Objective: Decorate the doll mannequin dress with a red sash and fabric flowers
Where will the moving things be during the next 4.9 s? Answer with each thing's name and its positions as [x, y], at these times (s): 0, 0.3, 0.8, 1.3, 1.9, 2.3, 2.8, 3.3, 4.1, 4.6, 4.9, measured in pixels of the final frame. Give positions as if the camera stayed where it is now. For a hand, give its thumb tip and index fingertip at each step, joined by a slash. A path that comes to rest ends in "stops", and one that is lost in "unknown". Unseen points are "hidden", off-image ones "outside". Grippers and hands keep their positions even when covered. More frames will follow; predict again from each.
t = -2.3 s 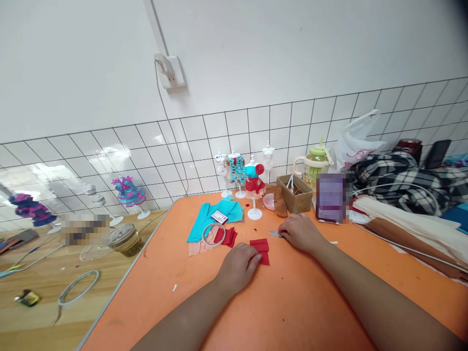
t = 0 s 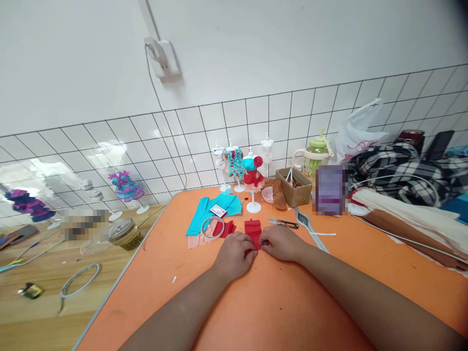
right hand: [265, 246]/[263, 248] [262, 249]/[261, 248] [262, 246]/[261, 249] [262, 246]/[260, 246] [263, 245]/[262, 246] [262, 245]/[262, 248] [261, 245]/[262, 248] [261, 244]/[262, 247] [261, 245]/[255, 231] [262, 245]/[263, 247] [261, 244]/[261, 246]

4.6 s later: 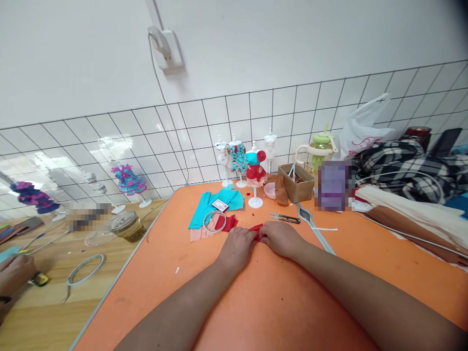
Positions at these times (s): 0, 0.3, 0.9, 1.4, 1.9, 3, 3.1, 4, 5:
left hand: [256, 239]/[257, 242] [255, 240]/[257, 244] [258, 240]/[259, 243] [256, 239]/[259, 242] [259, 241]/[258, 238] [252, 236]/[255, 238] [253, 237]/[256, 238] [255, 236]/[257, 238] [250, 229]/[252, 231]
right hand: [263, 238]/[264, 241] [262, 238]/[262, 240] [263, 238]/[263, 239] [263, 237]/[263, 238] [259, 237]/[263, 239] [284, 218]/[285, 220] [284, 218]/[285, 219] [282, 210]/[280, 212] [252, 231]/[255, 234]

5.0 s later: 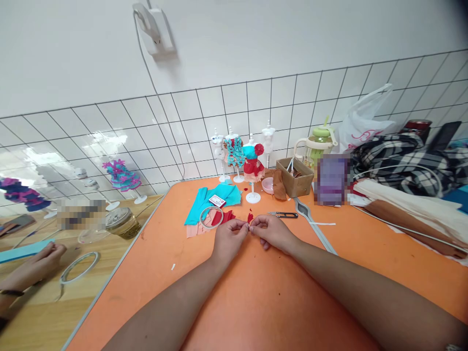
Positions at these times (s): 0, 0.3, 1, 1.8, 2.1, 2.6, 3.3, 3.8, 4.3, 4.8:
red fabric piece: [250, 219] [251, 219] [253, 221] [252, 221] [266, 243] [252, 234] [260, 233] [260, 239] [250, 223] [251, 220]
left hand: [248, 225]/[249, 227] [248, 226]/[249, 228] [250, 226]/[254, 228] [247, 224]/[250, 225] [251, 242]/[262, 244] [250, 238]/[251, 240] [248, 232]/[255, 233] [248, 241]/[253, 243] [247, 227]/[249, 231] [249, 223]/[250, 225]
right hand: [249, 227]/[252, 230] [249, 227]/[254, 232] [249, 224]/[256, 230] [254, 231]/[254, 227] [262, 235]/[260, 235] [256, 232]/[260, 236] [256, 230]/[253, 232] [260, 232]/[260, 237] [254, 229]/[255, 232] [247, 229]/[248, 226]

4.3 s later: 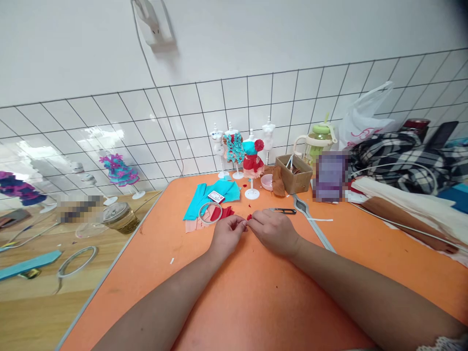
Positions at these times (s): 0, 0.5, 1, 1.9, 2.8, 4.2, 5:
black thread snips: [283, 211] [283, 211] [283, 211] [283, 211] hidden [267, 216] [248, 221]
right hand: [253, 224]/[253, 227] [245, 224]/[246, 221] [249, 224]/[252, 221] [254, 221]/[248, 216] [265, 215]/[263, 209] [270, 216]/[269, 215] [247, 222]/[250, 229]

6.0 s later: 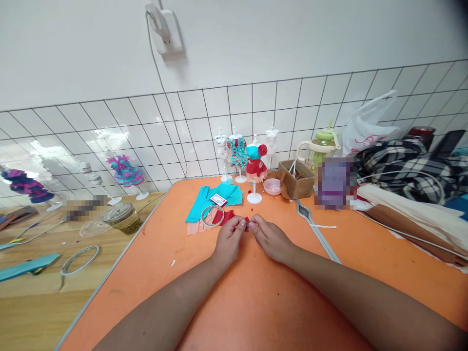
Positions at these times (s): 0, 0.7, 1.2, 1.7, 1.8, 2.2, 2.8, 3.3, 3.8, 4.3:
black thread snips: [252, 224] hidden hidden hidden [260, 215] [269, 214] [266, 217] [265, 216] [264, 218] [263, 222]
left hand: [246, 221]/[249, 228] [246, 221]/[249, 229] [247, 222]/[249, 230] [249, 224]/[251, 232] [248, 223]/[252, 227] [252, 226]/[252, 215] [255, 230]/[247, 223] [248, 222]/[250, 218] [248, 222]/[249, 220] [257, 236]/[258, 235]
right hand: [251, 224]/[253, 232] [251, 224]/[252, 232] [250, 225]/[251, 233] [253, 220]/[256, 230] [257, 215]/[257, 223] [260, 214]/[256, 208] [253, 224]/[256, 228] [252, 218]/[254, 221] [250, 226]/[252, 224] [250, 234]/[249, 224]

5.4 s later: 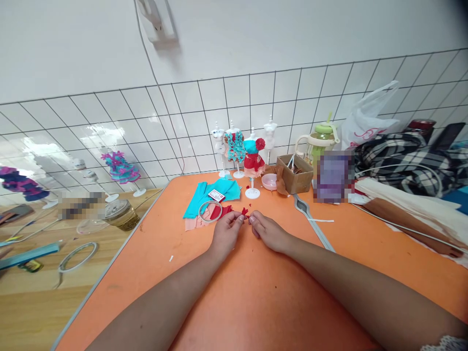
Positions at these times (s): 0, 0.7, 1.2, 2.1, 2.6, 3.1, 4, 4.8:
black thread snips: [250, 217] hidden hidden hidden hidden [270, 207] [276, 207] [276, 207]
left hand: [244, 216]/[246, 219] [246, 221]/[248, 223] [248, 221]/[250, 224] [249, 223]/[251, 227] [250, 223]/[252, 226] [242, 216]/[247, 210] [248, 218]/[247, 220] [245, 218]/[246, 210]
right hand: [251, 218]/[253, 227] [249, 220]/[254, 227] [247, 220]/[251, 228] [247, 219]/[255, 230] [248, 219]/[253, 229] [268, 213]/[265, 200] [250, 220]/[252, 221] [247, 222]/[249, 225]

